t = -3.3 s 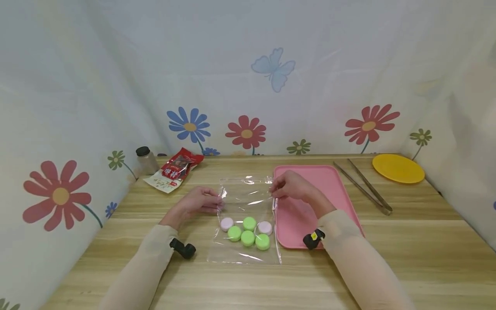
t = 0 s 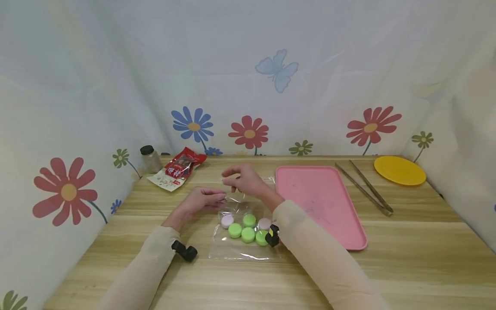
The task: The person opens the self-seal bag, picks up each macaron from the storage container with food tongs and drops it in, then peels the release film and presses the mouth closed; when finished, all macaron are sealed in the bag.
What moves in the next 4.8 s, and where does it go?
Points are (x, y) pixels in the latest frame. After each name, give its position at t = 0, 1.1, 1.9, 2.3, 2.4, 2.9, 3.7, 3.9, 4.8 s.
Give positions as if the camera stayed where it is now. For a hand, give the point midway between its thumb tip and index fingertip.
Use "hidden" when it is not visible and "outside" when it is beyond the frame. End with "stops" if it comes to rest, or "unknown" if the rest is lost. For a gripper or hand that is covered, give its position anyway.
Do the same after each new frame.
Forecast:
thin clear release film strip: hidden hidden (250, 173) (337, 155) (340, 158) (326, 184) stops
right hand: (220, 177) (215, 183) (241, 159) (355, 141) (353, 145) (329, 172) (325, 154) (295, 161) (264, 184)

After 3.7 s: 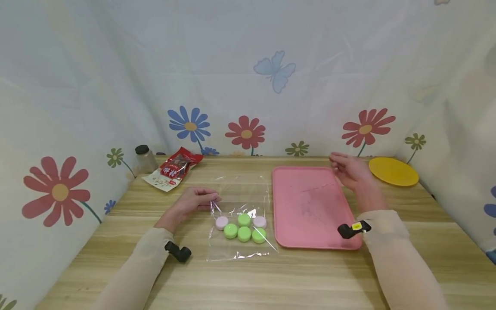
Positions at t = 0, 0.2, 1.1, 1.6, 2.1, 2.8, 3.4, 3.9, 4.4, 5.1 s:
left hand: (213, 193) (213, 193) (215, 188) stops
right hand: (322, 154) (293, 162) (262, 184) (263, 183) (265, 182) (265, 182) (264, 182) (264, 185) stops

